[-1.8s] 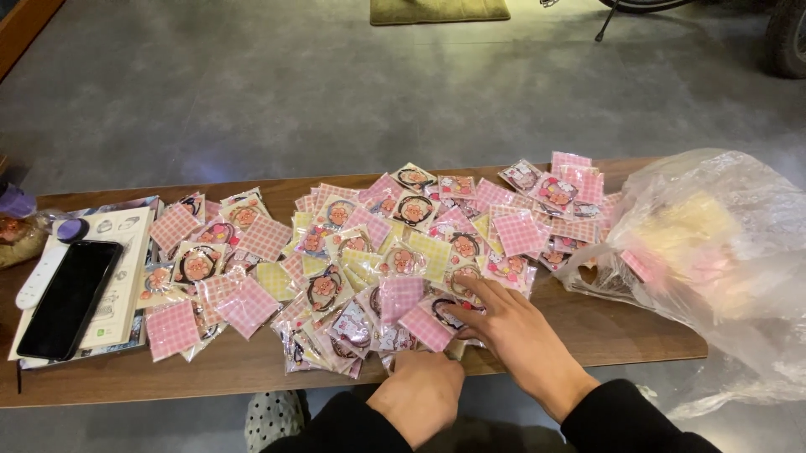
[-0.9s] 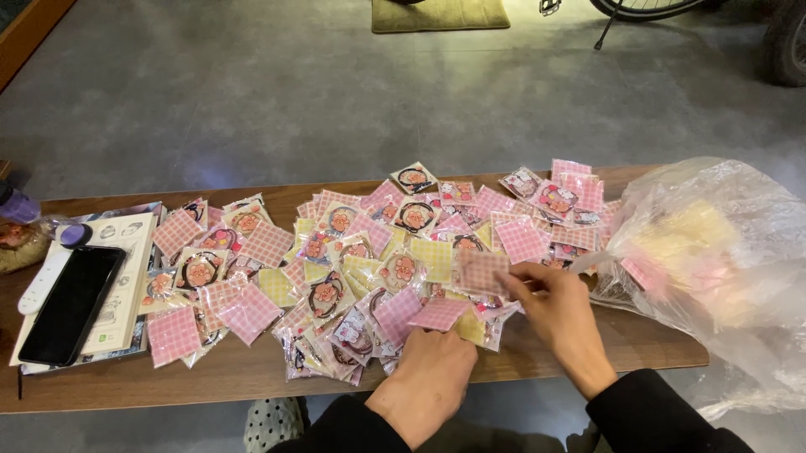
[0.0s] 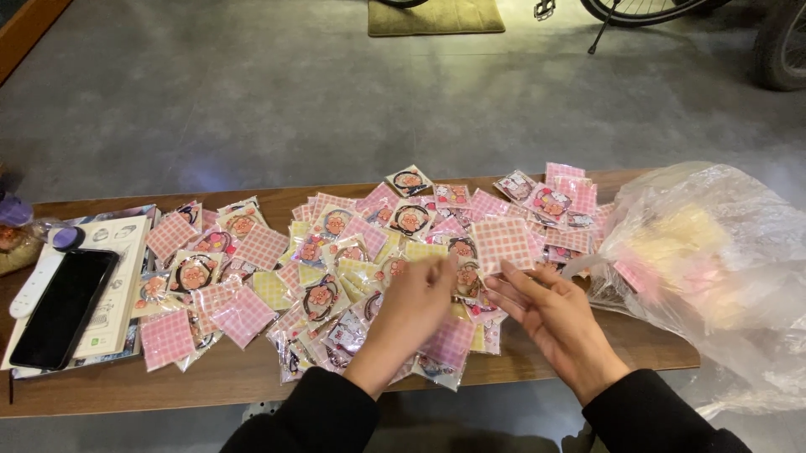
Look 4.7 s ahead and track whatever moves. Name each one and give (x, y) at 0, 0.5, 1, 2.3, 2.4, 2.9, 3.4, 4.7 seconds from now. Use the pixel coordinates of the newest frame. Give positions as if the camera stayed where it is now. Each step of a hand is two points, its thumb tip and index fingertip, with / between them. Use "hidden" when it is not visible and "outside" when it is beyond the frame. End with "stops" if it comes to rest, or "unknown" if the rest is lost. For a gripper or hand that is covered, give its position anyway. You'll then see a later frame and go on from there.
peach-pink checkered packet: (504, 245) (484, 269) (483, 270) (493, 269) (490, 270) (489, 276) (485, 271) (508, 249)
dark hair tie: hidden hidden hidden hidden hidden hidden (541, 250) (577, 281)
left hand: (464, 267)/(469, 281) (471, 264)/(470, 276) (497, 271)/(490, 256) (482, 286)/(469, 246) (484, 288)/(470, 247) (484, 294)/(479, 255) (481, 289)/(466, 251) (498, 267)/(505, 271)
right hand: (509, 272)/(511, 272) (484, 286)/(483, 236) (496, 276)/(495, 250) (542, 249)/(513, 239) (542, 249)/(510, 239) (519, 268)/(515, 266) (559, 238)/(551, 232) (564, 216)/(543, 237)

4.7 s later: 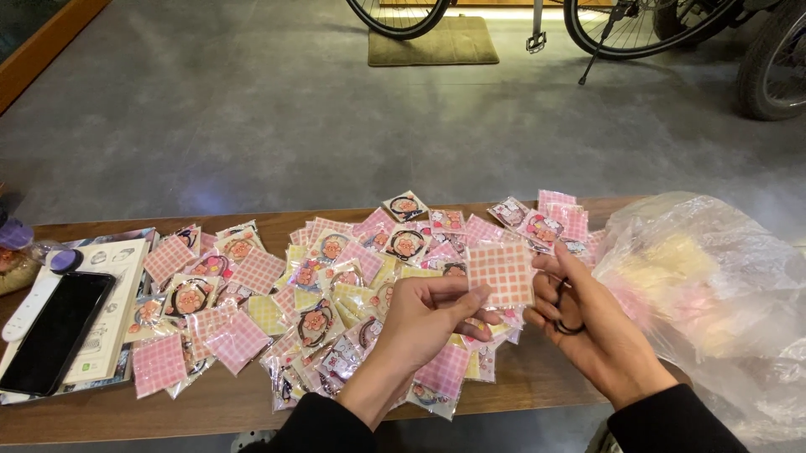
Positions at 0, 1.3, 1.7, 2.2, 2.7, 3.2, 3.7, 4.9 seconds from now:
peach-pink checkered packet: (500, 276) (486, 306) (485, 303) (504, 331) (502, 347) (624, 319) (642, 299) hidden
pink checkered packet: (443, 369) (443, 369) (443, 369) (443, 369) (443, 369) (443, 369) (444, 369) (497, 283)
dark hair tie: (568, 308) (547, 300) (557, 298) (519, 317) (529, 365) (623, 356) hidden hidden
left hand: (490, 294)/(497, 298) (495, 286)/(493, 281) (467, 274)/(474, 271) (503, 303)/(508, 298) (505, 322)/(504, 311) (489, 322)/(490, 314) (404, 367)/(448, 340) (490, 287)/(480, 274)
right hand: (554, 245)/(534, 265) (499, 285)/(496, 298) (507, 277)/(503, 295) (530, 262)/(475, 274) (504, 310)/(494, 319) (645, 325)/(645, 347) (666, 266)/(666, 264) (503, 303)/(505, 273)

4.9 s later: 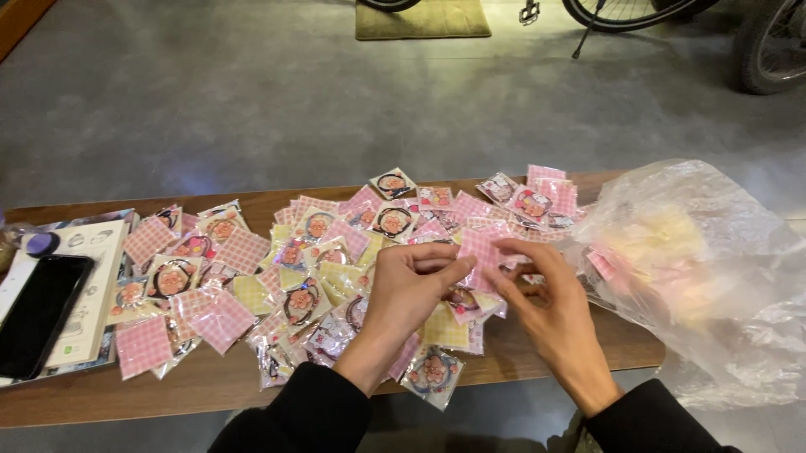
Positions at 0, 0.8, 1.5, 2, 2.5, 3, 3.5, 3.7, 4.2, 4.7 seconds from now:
pink checkered packet: (482, 258) (481, 252) (484, 256) (491, 260) (498, 272) (486, 263) (484, 261) (485, 261) (484, 255) (474, 260)
left hand: (475, 261)/(466, 249) (472, 256)/(480, 261) (489, 267)/(490, 289) (492, 277)/(497, 284) (489, 283)/(492, 279) (469, 272)/(473, 275) (468, 268)/(471, 279) (468, 269)/(474, 273) (474, 272)/(464, 262) (483, 271)/(483, 260)
right hand: (489, 278)/(491, 248) (495, 277)/(496, 261) (490, 279)/(491, 259) (505, 271)/(507, 255) (532, 255)/(533, 241) (528, 259)/(529, 254) (531, 243)/(502, 238) (521, 250)/(500, 242) (574, 247)/(578, 244) (533, 238)/(570, 265)

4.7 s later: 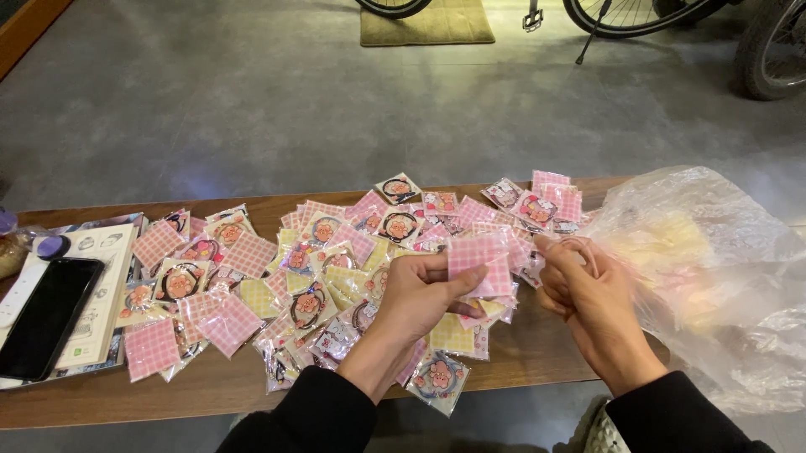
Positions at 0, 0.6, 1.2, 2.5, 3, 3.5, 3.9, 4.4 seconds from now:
pink checkered packet: (480, 264) (499, 278) (498, 283) (496, 283) (489, 296) (601, 283) (616, 278) hidden
pink hair tie: (578, 255) (556, 269) (557, 272) (536, 280) (505, 289) (614, 296) hidden hidden
left hand: (488, 275)/(489, 265) (504, 276)/(501, 296) (508, 281)/(491, 300) (476, 258)/(481, 249) (496, 284)/(488, 253) (481, 274)/(473, 253) (471, 263)/(474, 255) (469, 270)/(468, 256)
right hand: (538, 243)/(575, 269) (506, 258)/(562, 287) (504, 261)/(545, 292) (544, 235)/(492, 236) (506, 268)/(517, 300) (634, 287)/(624, 294) (642, 269)/(636, 269) (526, 309)/(537, 303)

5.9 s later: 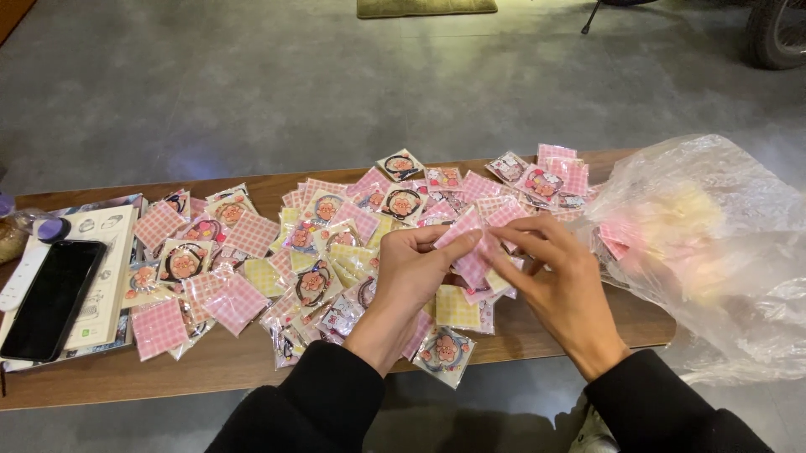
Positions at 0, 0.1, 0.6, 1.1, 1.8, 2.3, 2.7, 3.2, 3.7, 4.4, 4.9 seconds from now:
pink checkered cartoon packet: (469, 248) (467, 248) (481, 250) (484, 254) (498, 255) (503, 263) (496, 264) (498, 265) (495, 265) (501, 243) (510, 248)
tan hair tie: hidden hidden hidden hidden hidden hidden hidden hidden (599, 234) (560, 256) (573, 250)
left hand: (481, 238)/(474, 232) (482, 239)/(476, 234) (489, 256)/(483, 230) (491, 265)/(486, 235) (479, 272)/(487, 244) (494, 277)/(487, 250) (489, 276)/(482, 248) (491, 278)/(486, 251) (497, 281)/(480, 250) (490, 249)/(486, 249) (504, 254)/(500, 254)
right hand: (487, 256)/(486, 233) (483, 261)/(482, 240) (496, 249)/(490, 245) (501, 251)/(498, 250) (529, 235)/(524, 232) (551, 235)/(541, 235) (538, 248)/(507, 239) (518, 247)/(513, 245) (591, 220)/(601, 226) (514, 250)/(513, 248) (524, 236)/(518, 240)

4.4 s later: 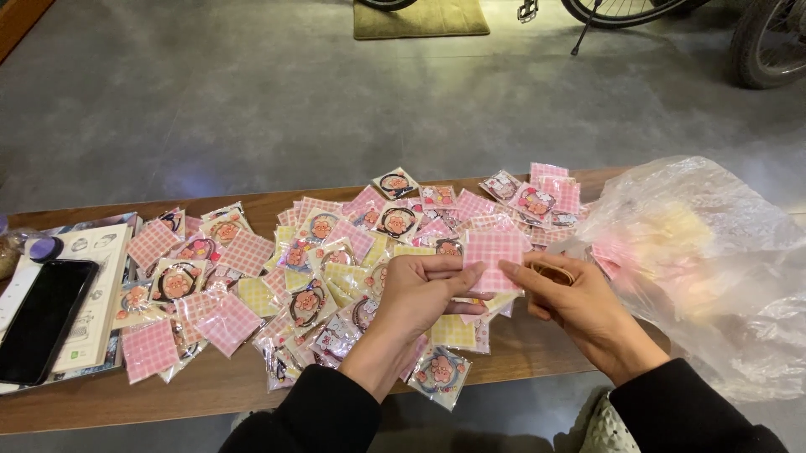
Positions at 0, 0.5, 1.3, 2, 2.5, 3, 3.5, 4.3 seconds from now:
pink checkered cartoon packet: (494, 260) (502, 265) (487, 280) (485, 281) (493, 303) (489, 300) (600, 268) hidden
tan hair tie: (552, 273) (564, 267) (545, 271) (560, 269) (499, 295) (501, 297) (615, 278) hidden
left hand: (482, 267)/(479, 266) (496, 272)/(493, 272) (498, 266)/(486, 259) (461, 253)/(467, 250) (489, 273)/(488, 268) (484, 284)/(481, 264) (496, 287)/(498, 282) (458, 263)/(464, 256)
right hand: (506, 267)/(506, 266) (516, 254)/(510, 257) (499, 264)/(499, 268) (525, 244)/(511, 269) (509, 238)/(460, 262) (505, 283)/(500, 291) (630, 271)/(626, 279) (431, 393)/(450, 378)

